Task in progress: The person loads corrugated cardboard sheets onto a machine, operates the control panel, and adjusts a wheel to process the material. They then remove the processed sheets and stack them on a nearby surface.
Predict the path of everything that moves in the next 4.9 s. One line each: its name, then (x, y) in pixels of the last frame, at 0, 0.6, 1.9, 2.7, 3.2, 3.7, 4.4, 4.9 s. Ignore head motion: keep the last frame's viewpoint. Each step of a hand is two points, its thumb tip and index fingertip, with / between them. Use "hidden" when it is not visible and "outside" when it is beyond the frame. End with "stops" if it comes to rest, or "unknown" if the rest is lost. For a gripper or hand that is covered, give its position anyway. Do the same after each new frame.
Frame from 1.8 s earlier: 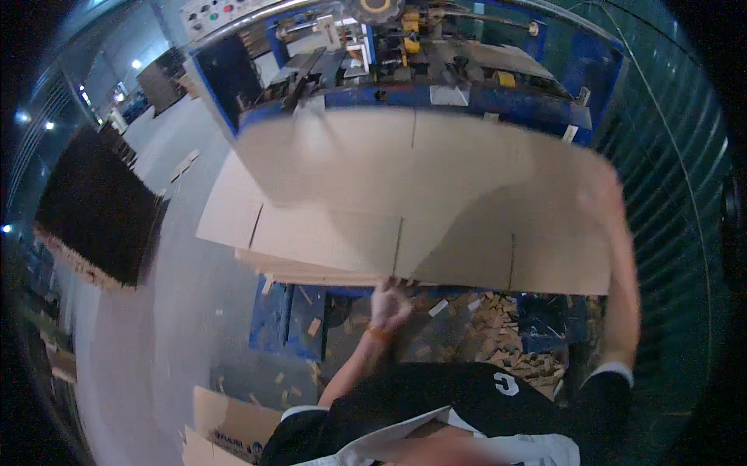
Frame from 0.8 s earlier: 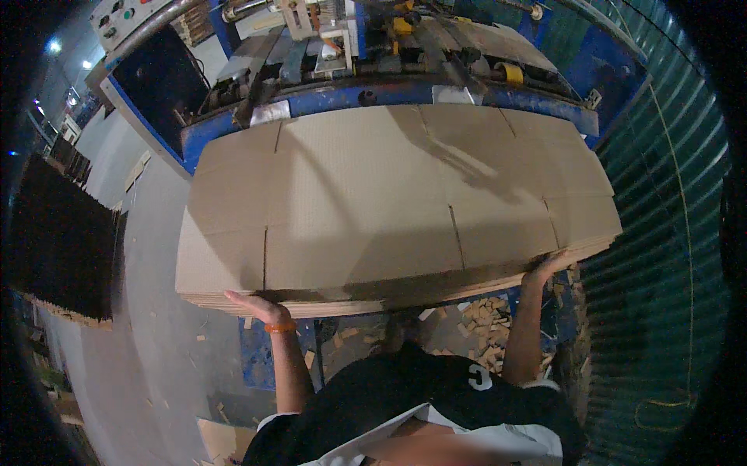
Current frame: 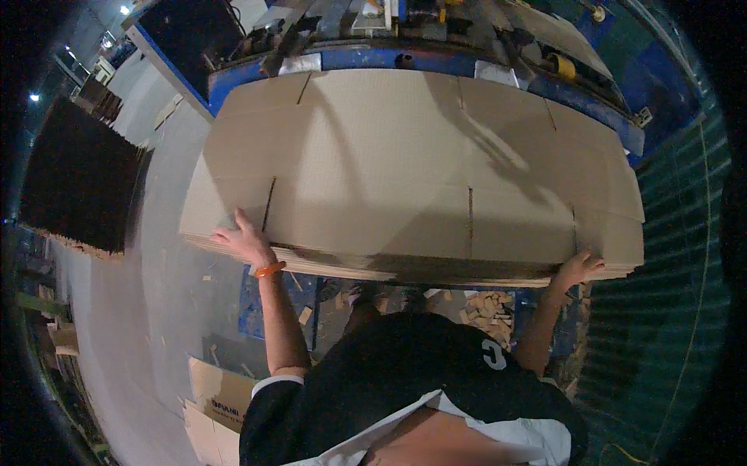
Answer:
stack of flat cardboard sheets: (403, 186) (393, 178) stops
slotted cardboard sheet: hidden (377, 161) (400, 167) (401, 168) (405, 168) (406, 174) (395, 166) (404, 164)
left hand: (236, 208)/(214, 227) (216, 218)/(214, 217) outside outside outside outside (143, 146)/(163, 88) (230, 227)/(256, 146)
right hand: (587, 248)/(601, 254) (588, 244)/(597, 237) (574, 248)/(586, 251) (574, 247)/(587, 249) (577, 249)/(588, 249) (578, 251)/(589, 253) (585, 248)/(597, 246) (617, 247)/(624, 245)

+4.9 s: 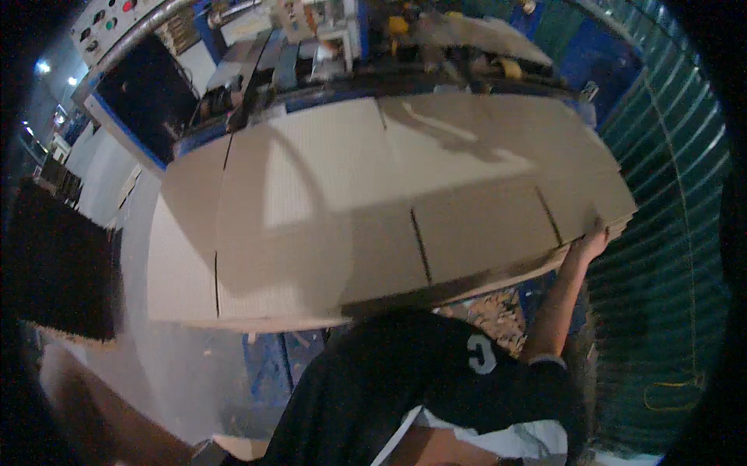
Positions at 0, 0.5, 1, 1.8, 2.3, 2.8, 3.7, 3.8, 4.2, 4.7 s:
slotted cardboard sheet: (385, 200) (406, 217) (395, 225) (383, 152) (371, 109) (365, 94) hidden hidden hidden hidden
slotted cardboard sheet: hidden hidden (428, 211) (428, 211) (428, 211) (428, 211) (417, 199) (414, 196) (412, 212) (386, 188)
left hand: (309, 316)/(323, 228) (158, 333)/(159, 321) (244, 312)/(242, 295) (265, 234)/(278, 197) (262, 156)/(258, 132) (257, 192)/(230, 170) (142, 299)/(140, 286) (154, 289)/(151, 275) (258, 303)/(261, 279) (285, 278)/(304, 250)
right hand: (599, 217)/(605, 213) (613, 244)/(627, 229) (494, 300)/(480, 281) (461, 218)/(449, 186) (427, 143)/(427, 122) (415, 142)/(420, 127) (614, 200)/(621, 199) (622, 194)/(626, 189) (511, 293)/(507, 284) (487, 263)/(481, 235)

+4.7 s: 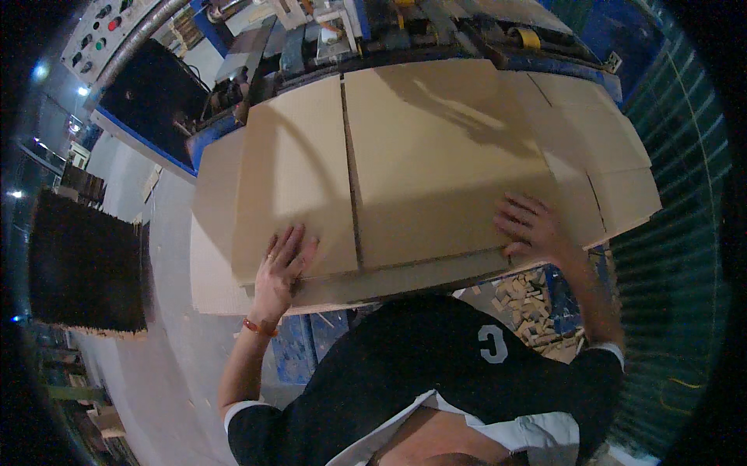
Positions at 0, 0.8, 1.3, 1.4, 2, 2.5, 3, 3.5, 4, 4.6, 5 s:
slotted cardboard sheet: (391, 175) (424, 29) hidden hidden hidden hidden hidden hidden hidden hidden hidden
slotted cardboard sheet: (589, 163) (589, 163) (589, 163) (540, 146) (415, 179) (396, 194) (360, 191) stops
left hand: (299, 267)/(315, 238) (233, 196)/(203, 187) (178, 292)/(182, 294) (161, 301)/(167, 300) (181, 286)/(179, 278) (193, 303)/(186, 300) (229, 229)/(215, 203) (330, 162)/(326, 145) (327, 177)/(325, 153) stops
right hand: (507, 249)/(500, 219) (522, 170)/(517, 137) (602, 218)/(625, 220) (608, 211)/(629, 215) (650, 207)/(662, 195) (659, 212)/(662, 207) (474, 49)/(457, 29) outside outside outside outside

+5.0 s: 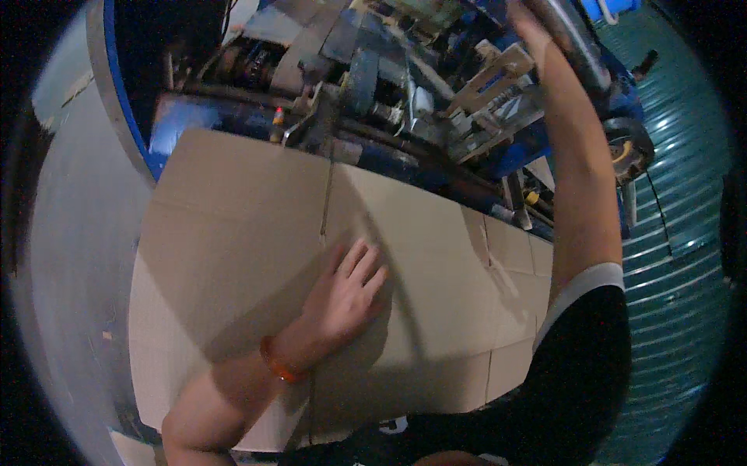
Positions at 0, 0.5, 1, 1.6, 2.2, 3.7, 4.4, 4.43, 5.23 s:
left hand: (375, 297)/(381, 268) (369, 293)/(374, 263) (370, 295)/(375, 265) (364, 296)/(374, 265) (366, 299)/(376, 267) outside (498, 10)/(476, 2) (496, 15)/(475, 5) (495, 6)/(484, 3)
right hand: (500, 8)/(506, 0) (512, 18)/(526, 10) (515, 19)/(524, 15) (598, 2)/outside outside (500, 14)/(507, 18) (528, 16)/(522, 24) (541, 14)/(535, 20) (516, 21)/(518, 19)

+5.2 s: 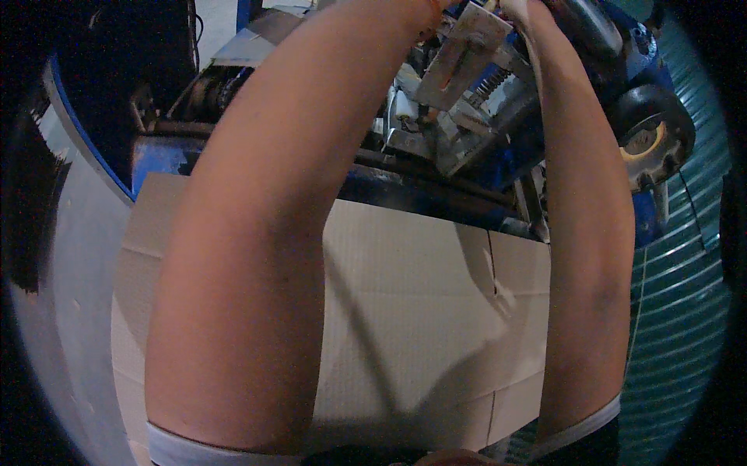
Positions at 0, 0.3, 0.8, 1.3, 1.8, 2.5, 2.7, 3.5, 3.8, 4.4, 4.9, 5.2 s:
slotted cardboard sheet: (391, 326) (391, 326) (391, 326) (391, 326) (365, 306) (417, 354) (426, 354) (213, 402) stops
left hand: outside outside (381, 16)/(372, 8) (202, 276)/(201, 246) (124, 421)/(100, 406) (175, 433)/(141, 420) (170, 431)/(136, 417) outside outside outside outside outside
right hand: outside outside outside/(503, 13) (529, 217)/(532, 200) (548, 372)/(550, 372) (546, 378)/(556, 378) (549, 382)/(565, 380) outside outside (216, 424)/(218, 418) (104, 415)/(108, 412) (112, 393)/(117, 391)

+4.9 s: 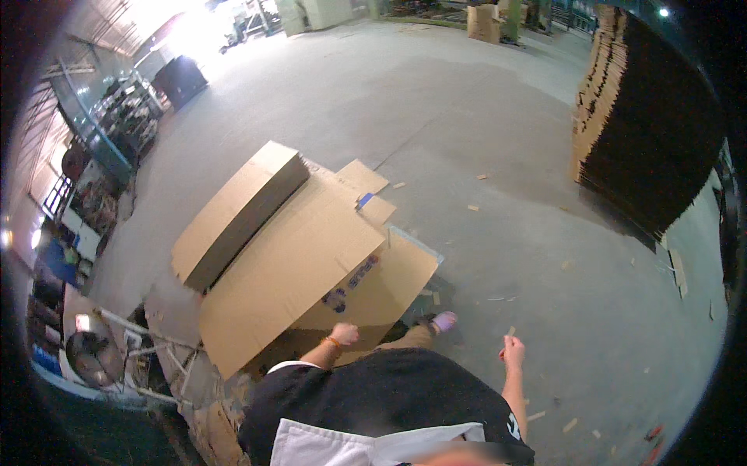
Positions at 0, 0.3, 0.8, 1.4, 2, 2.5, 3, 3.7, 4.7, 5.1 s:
left hand: (352, 339)/(352, 338) (414, 277)/(412, 281) (550, 249)/(547, 253) (611, 278)/(606, 277) (669, 375)/(666, 377) (664, 388)/(661, 386) unknown
right hand: (506, 338)/(503, 341) (514, 365)/(511, 368) (478, 412)/(470, 410) (616, 396)/(612, 397) (579, 442)/(576, 442) unknown

